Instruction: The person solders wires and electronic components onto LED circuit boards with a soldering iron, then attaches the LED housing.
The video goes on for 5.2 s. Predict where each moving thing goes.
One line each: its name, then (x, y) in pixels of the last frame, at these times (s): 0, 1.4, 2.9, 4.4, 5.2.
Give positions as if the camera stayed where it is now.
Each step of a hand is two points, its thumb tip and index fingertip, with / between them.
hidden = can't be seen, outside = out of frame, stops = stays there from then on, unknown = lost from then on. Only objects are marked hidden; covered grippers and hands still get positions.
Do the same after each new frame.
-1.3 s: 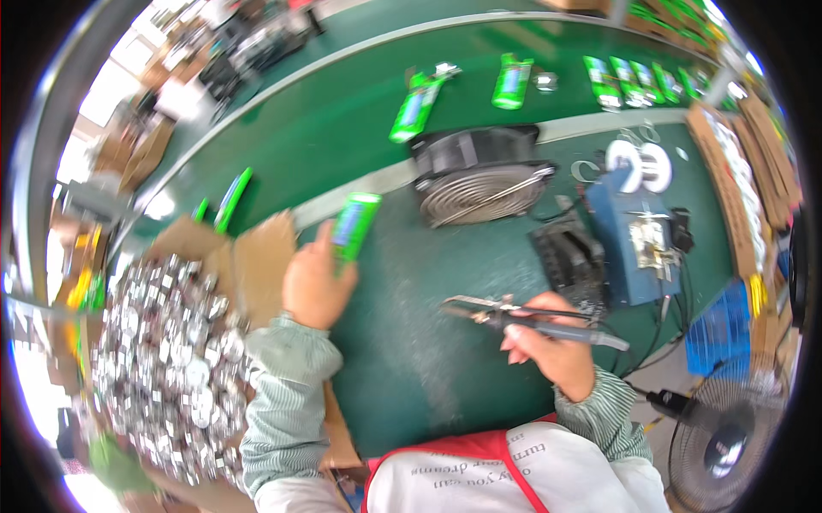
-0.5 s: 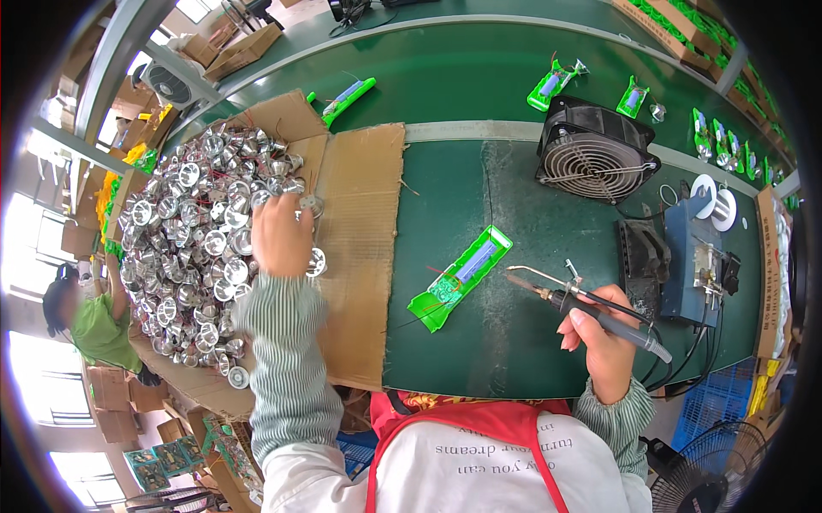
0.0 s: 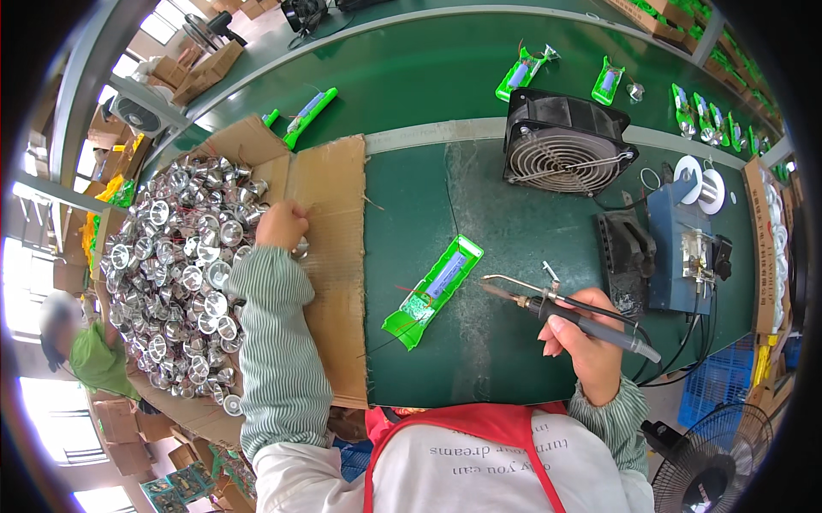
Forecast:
soldering iron with solder feeder: (575, 319) hidden (506, 329) (596, 314) (553, 318)
silver LED reflector cup with wires: hidden hidden hidden (429, 342) (478, 331)
left hand: (302, 222)/(297, 217) (401, 326)/(394, 328) unknown

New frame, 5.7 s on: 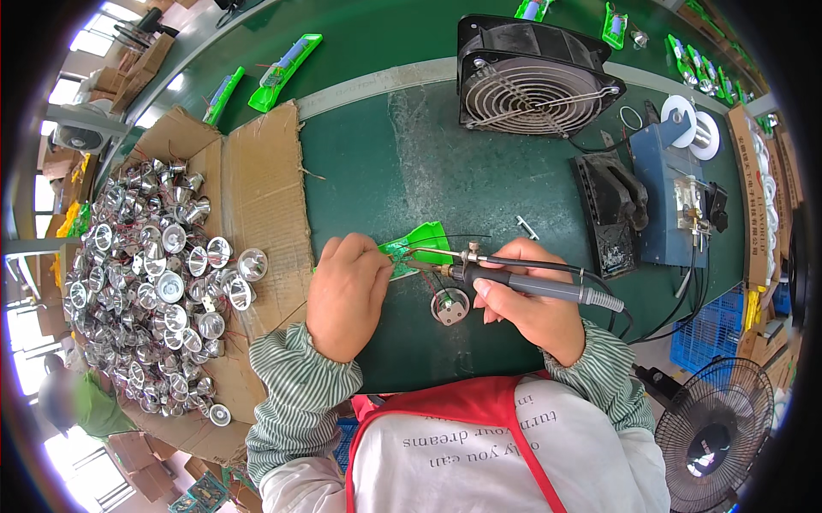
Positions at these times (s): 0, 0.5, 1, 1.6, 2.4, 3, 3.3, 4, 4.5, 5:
soldering iron with solder feeder: (516, 281) (512, 281) (551, 282) (548, 284) (554, 247) (553, 260) (581, 276) (555, 304) (531, 307) (493, 307)
green lamp housing with battery and circuit board: (385, 259) (387, 259) (400, 256) (409, 271) (522, 5) stops
green lamp housing with battery and circuit board: (285, 71) (285, 71) (285, 71) (285, 71) (285, 71) (299, 80) (411, 207) (402, 263) stops
silver LED reflector cup with wires: hidden hidden hidden hidden hidden hidden hidden (224, 248) (313, 340) hidden
left hand: (385, 271)/(383, 263) (386, 270)/(384, 263) (384, 268)/(381, 264) (338, 293)/(333, 258) (399, 25)/outside (299, 103)/(283, 70) (395, 249)/(376, 201) (222, 241)/(216, 247) (309, 293)/(306, 287) (366, 298)/(361, 294)
right hand: (482, 287)/(486, 275) (479, 288)/(484, 276) (514, 285)/(515, 268) (520, 289)/(518, 286) (523, 243)/(521, 239) (527, 257)/(523, 248) (553, 278)/(556, 262) (530, 304)/(536, 288) (505, 314)/(510, 296) (461, 312)/(465, 302)

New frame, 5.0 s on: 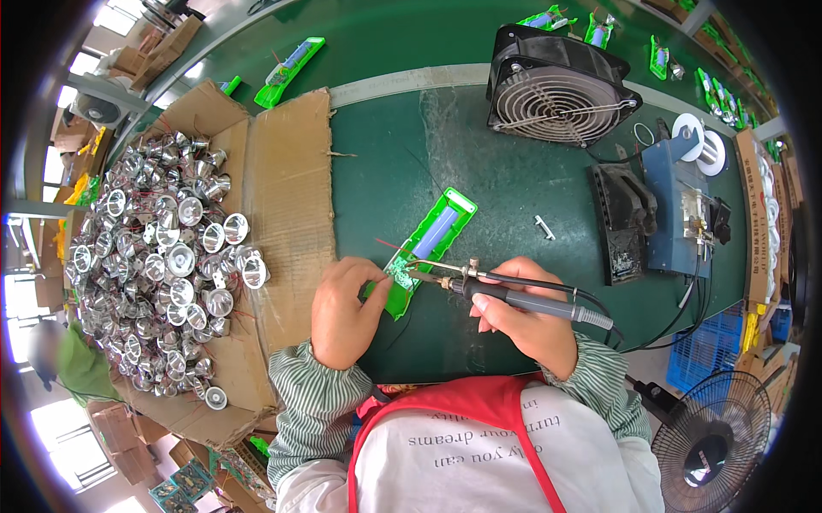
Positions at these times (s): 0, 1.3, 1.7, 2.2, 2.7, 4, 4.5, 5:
soldering iron with solder feeder: (511, 298) (521, 300) (511, 300) (511, 298) (546, 288) (596, 284) (577, 293) (557, 300)
silver LED reflector cup with wires: hidden hidden hidden hidden hidden (506, 242) (516, 265) (516, 265)
left hand: (385, 285)/(379, 280) (381, 287)/(377, 280) (388, 295)/(384, 290) (389, 295)/(385, 290) (383, 301)/(379, 296) (380, 273)/(371, 267) (422, 293)/(429, 276) (420, 278)/(419, 269)
right hand: (481, 300)/(485, 292) (494, 305)/(496, 294) (483, 306)/(486, 295) (481, 305)/(486, 294) (511, 291)/(511, 278) (574, 285)/(578, 269) (556, 297)/(559, 275) (531, 302)/(534, 288)

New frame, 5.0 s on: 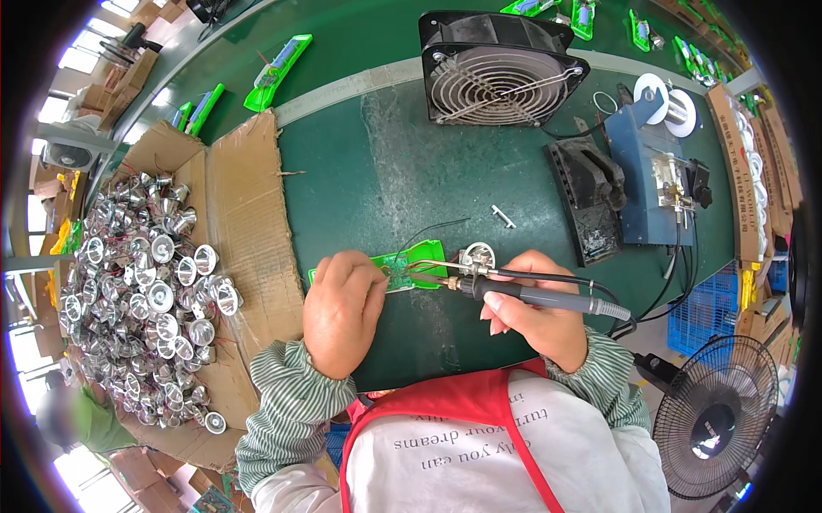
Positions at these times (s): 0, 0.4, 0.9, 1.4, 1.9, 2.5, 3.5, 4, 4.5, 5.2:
soldering iron with solder feeder: (520, 294) (510, 291) (514, 290) (539, 284) (550, 282) (550, 263) (554, 249) (549, 281) (537, 287) (498, 309)
green lamp housing with battery and circuit board: (380, 271) (379, 270) (376, 270) (384, 278) (391, 283) (328, 91) outside stops
green lamp housing with battery and circuit board: (277, 72) (277, 72) (277, 72) (277, 72) (277, 72) (277, 72) (336, 138) (384, 257) stops
silver LED reflector cup with wires: (478, 258) (478, 258) (478, 258) (478, 258) (478, 258) (404, 65) outside stops
left hand: (380, 286)/(377, 278) (378, 288)/(378, 278) (378, 288)/(378, 279) (377, 288)/(375, 281) (334, 292)/(325, 252) (313, 149)/(292, 127) (334, 181)/(315, 125) (270, 306)/(260, 299) (232, 343)/(228, 336) (335, 308)/(332, 301)
right hand: (492, 299)/(494, 284) (480, 299)/(483, 284) (484, 295)/(487, 279) (506, 288)/(508, 270) (515, 285)/(517, 268) (523, 263)/(525, 248) (530, 250)/(535, 239) (523, 280)/(528, 262) (518, 287)/(521, 269) (472, 316)/(474, 298)

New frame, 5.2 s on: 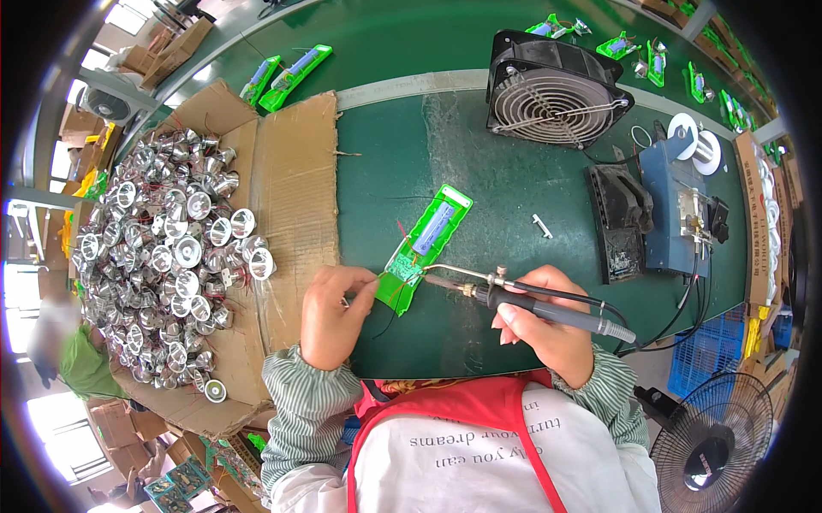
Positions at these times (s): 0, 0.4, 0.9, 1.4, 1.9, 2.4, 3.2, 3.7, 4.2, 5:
soldering iron with solder feeder: (533, 307) (514, 298) (515, 297) (516, 297) (509, 294) (509, 293) (585, 278) (597, 279) (562, 286) (526, 279)
silver LED reflector cup with wires: hidden hidden hidden hidden hidden hidden (364, 309) (476, 206) (480, 214) (480, 214)
left hand: (371, 289)/(369, 282) (385, 291)/(381, 290) (387, 289)/(381, 289) (386, 290)/(381, 289) (388, 285)/(382, 279) (388, 285)/(382, 279) (401, 243)/(449, 239) (403, 269)/(392, 245) (401, 254)/(400, 253) (406, 261)/(404, 256)
right hand: (508, 310)/(512, 293) (486, 301)/(490, 293) unknown

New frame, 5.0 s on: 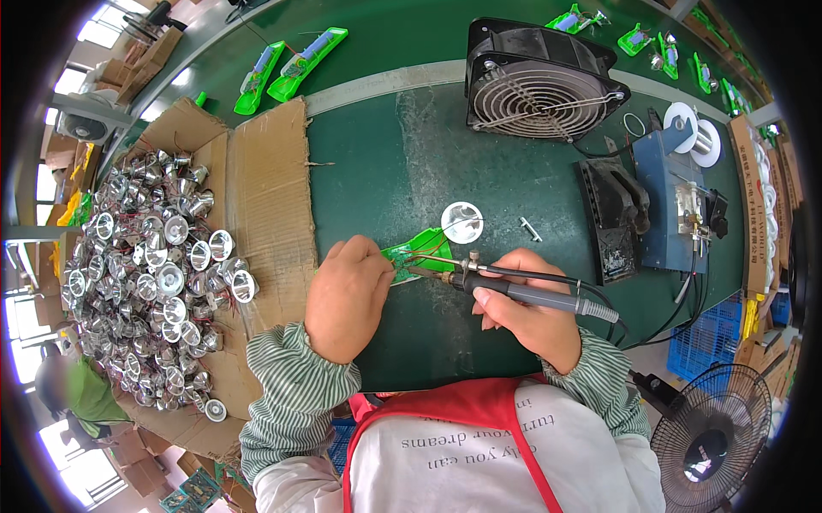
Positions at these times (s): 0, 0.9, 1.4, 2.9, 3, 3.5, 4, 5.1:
soldering iron with solder feeder: (514, 291) (519, 293) (520, 289) (567, 272) (568, 262) (564, 260) (580, 286) (560, 310)
green lamp housing with battery and circuit board: (390, 262) (392, 264) (390, 264) (387, 50) (452, 13) (499, 5) stops
green lamp housing with battery and circuit board: (307, 63) (307, 63) (307, 63) (307, 63) (307, 63) (341, 41) (409, 228) (407, 271)
silver LED reflector cup with wires: (462, 222) (462, 222) (462, 222) (431, 26) outside outside stops
left hand: (388, 276)/(385, 270) (387, 274)/(384, 268) (386, 276)/(384, 270) (362, 115)/(341, 94) (425, 61)/(405, 34) (335, 81)/(320, 42) (397, 269)/(381, 220) (211, 284)/(209, 283)
right hand: (482, 295)/(488, 280) (487, 298)/(492, 286) (488, 292)/(492, 275) (536, 273)/(539, 261) (540, 262)/(546, 253) (535, 257)/(539, 249) (551, 287)/(556, 273) (532, 312)/(536, 296)

